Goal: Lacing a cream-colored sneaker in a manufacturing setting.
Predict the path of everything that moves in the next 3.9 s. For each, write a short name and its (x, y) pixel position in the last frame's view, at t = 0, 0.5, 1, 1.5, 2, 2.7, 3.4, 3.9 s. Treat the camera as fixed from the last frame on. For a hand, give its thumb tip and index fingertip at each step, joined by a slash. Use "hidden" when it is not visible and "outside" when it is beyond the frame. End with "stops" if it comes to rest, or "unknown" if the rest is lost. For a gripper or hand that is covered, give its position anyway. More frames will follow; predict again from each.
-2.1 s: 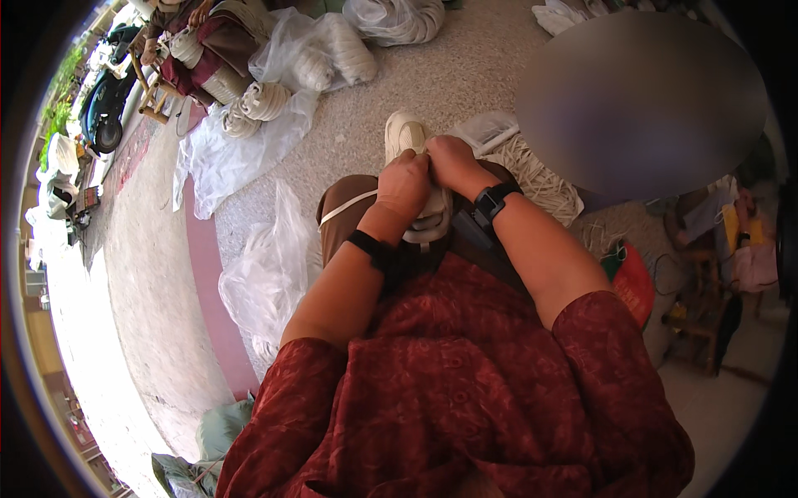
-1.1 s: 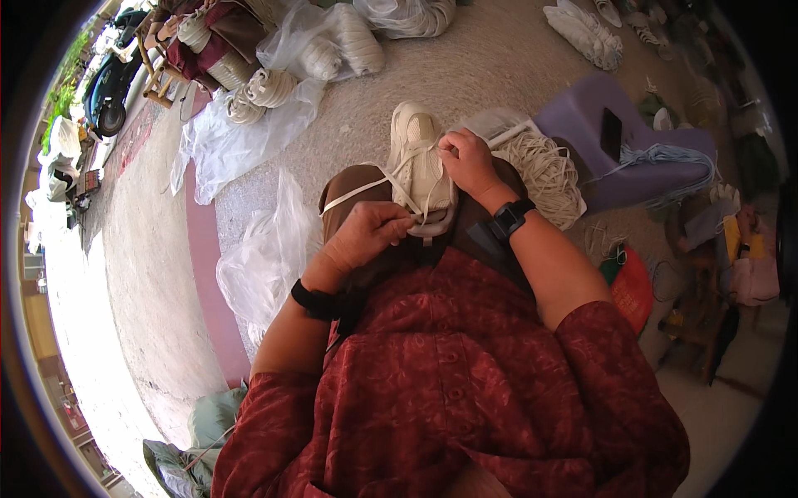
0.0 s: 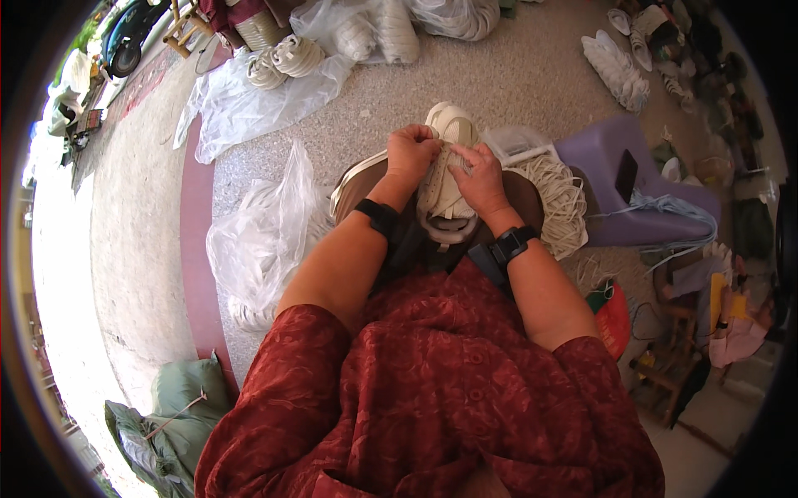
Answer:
cream sneaker: (446, 174) (450, 175) (453, 180) (447, 177) (445, 176) (451, 174) (464, 188) (480, 220)
flat cream shoelace: (440, 143) (448, 145) (453, 148) (447, 156) (446, 154) (446, 173) (473, 167) (473, 186)
left hand: (439, 144)/(436, 143) (440, 143)/(438, 140) (449, 162)/(441, 160) (440, 164)/(443, 157) (439, 159)/(440, 156) (436, 156)/(428, 151) (461, 237)/(456, 234) (468, 183)/(468, 175)
right hand: (453, 168)/(452, 148) (453, 165)/(452, 148) (458, 157)/(458, 154) (455, 166)/(455, 160) (456, 160)/(457, 159) (459, 236)/(465, 236) (536, 181)/(533, 182) (474, 181)/(469, 184)

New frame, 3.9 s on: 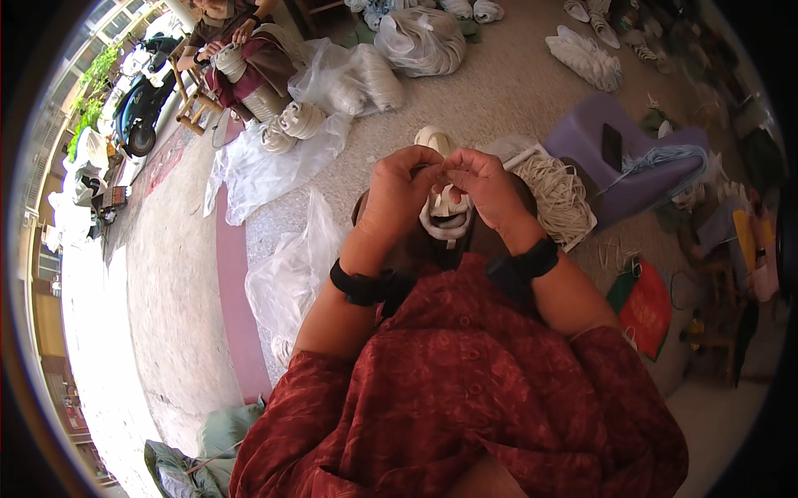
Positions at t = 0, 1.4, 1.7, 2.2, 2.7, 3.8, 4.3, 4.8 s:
cream sneaker: (443, 189) (443, 189) (443, 189) (442, 174) (441, 172) (438, 167) (434, 169) (434, 179)
flat cream shoelace: (445, 174) (433, 184) (437, 190) (453, 134) (521, 68) (414, 224) (418, 224) (423, 215)
left hand: (440, 172)/(439, 166) (429, 175)/(430, 171) (434, 185)/(435, 182) (465, 226)/(479, 206) (468, 199)/(470, 189) (471, 210)/(453, 216) (473, 209)/(453, 215) (491, 181)/(478, 204)
right hand: (445, 170)/(442, 174) (443, 187)/(444, 195) (443, 193)/(441, 200) (461, 79)/(464, 95) (751, 97)/(749, 94) (453, 164)/(450, 159) (458, 154)/(453, 149) (438, 157)/(451, 156)

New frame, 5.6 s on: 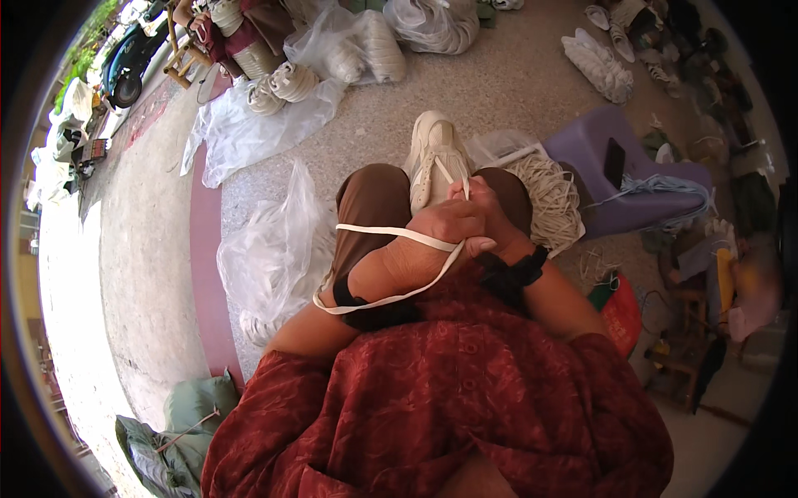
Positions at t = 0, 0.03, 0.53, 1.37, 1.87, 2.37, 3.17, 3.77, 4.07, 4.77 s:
flat cream shoelace: (411, 234) (411, 237) (426, 165) (438, 162) (438, 161) (439, 159) (438, 157) (443, 156) (443, 155) (452, 156)
left hand: (485, 242)/(471, 236) (479, 248)/(463, 246) (254, 276)/(265, 288) (359, 188)/(360, 187) (192, 309)/(192, 310) (265, 256)/(263, 262) (417, 163)/(418, 165) (445, 174)/(438, 175) (436, 173)/(437, 171) (448, 165)/(444, 164)
right hand: (456, 203)/(466, 200) (464, 201)/(477, 201) (561, 257)/(559, 265) (533, 194)/(534, 196) (660, 323)/(661, 320) (574, 273)/(576, 275) (460, 155)/(468, 161) (455, 157)/(462, 161) (454, 168)/(455, 167) (457, 167)/(462, 166)

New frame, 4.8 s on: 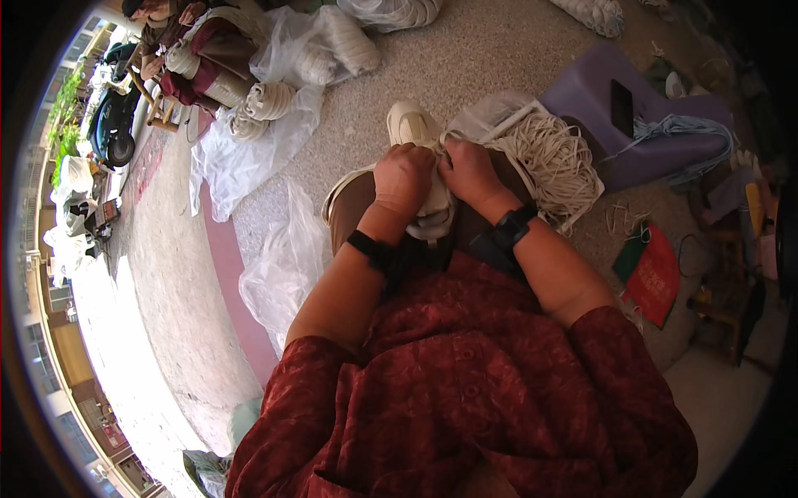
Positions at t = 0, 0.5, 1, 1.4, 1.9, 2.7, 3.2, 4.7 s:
flat cream shoelace: (434, 147) (436, 148) (446, 147) (396, 158) (410, 152) (416, 148) (409, 152) (427, 152)
left hand: (431, 159)/(426, 157) (431, 158)/(429, 156) (431, 152)/(427, 153) (376, 185)/(376, 193) (405, 147)/(403, 153) (414, 159)/(407, 160) (410, 162)/(408, 154) (424, 176)/(419, 176)
right hand: (442, 158)/(448, 155) (442, 154)/(445, 152) (444, 151)/(447, 149) (418, 165)/(422, 165) (421, 170)/(421, 160) (423, 156)/(417, 150) (418, 161)/(418, 154) (461, 147)/(459, 154)

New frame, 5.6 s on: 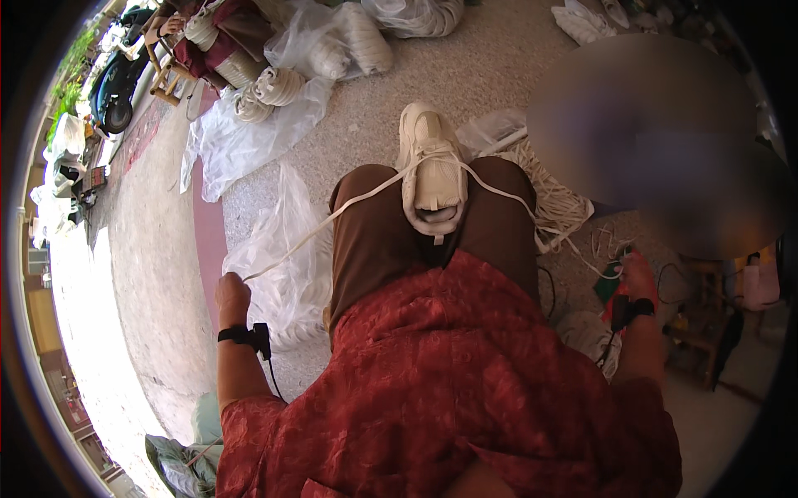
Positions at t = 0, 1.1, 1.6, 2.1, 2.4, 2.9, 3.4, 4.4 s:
flat cream shoelace: (431, 156) (442, 153) (442, 149) (442, 151) (440, 150) (460, 156) (447, 156) (438, 153)
left hand: (238, 286)/(237, 282) (428, 149)/(427, 158) (434, 154)/(429, 155) (431, 138)/(427, 144) (422, 147)/(418, 150) (440, 159)/(427, 159) (373, 174)/(366, 178) (272, 226)/(273, 225)
right hand: (626, 256)/(625, 258) (453, 147)/(455, 155) (460, 159)/(468, 161) (460, 158)/(467, 160) (455, 150)/(466, 156) (531, 157)/(540, 148) (542, 175)/(547, 172) (596, 197)/(596, 193)

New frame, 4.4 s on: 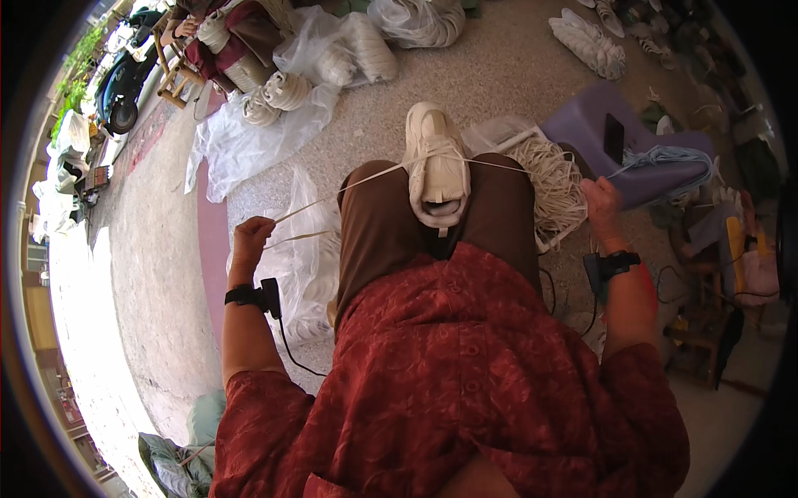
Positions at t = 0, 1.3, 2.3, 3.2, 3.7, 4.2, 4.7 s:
left hand: (272, 227)/(273, 226) (416, 168)/(414, 171) (424, 168)/(420, 166) (392, 158)/(392, 163) (417, 157)/(416, 159) stops
right hand: (584, 189)/(583, 184) (462, 148)/(472, 152) (455, 164)/(459, 163) (454, 157)/(455, 155) (458, 154)/(458, 150) (438, 162)/(436, 158) (441, 158)/(432, 153)

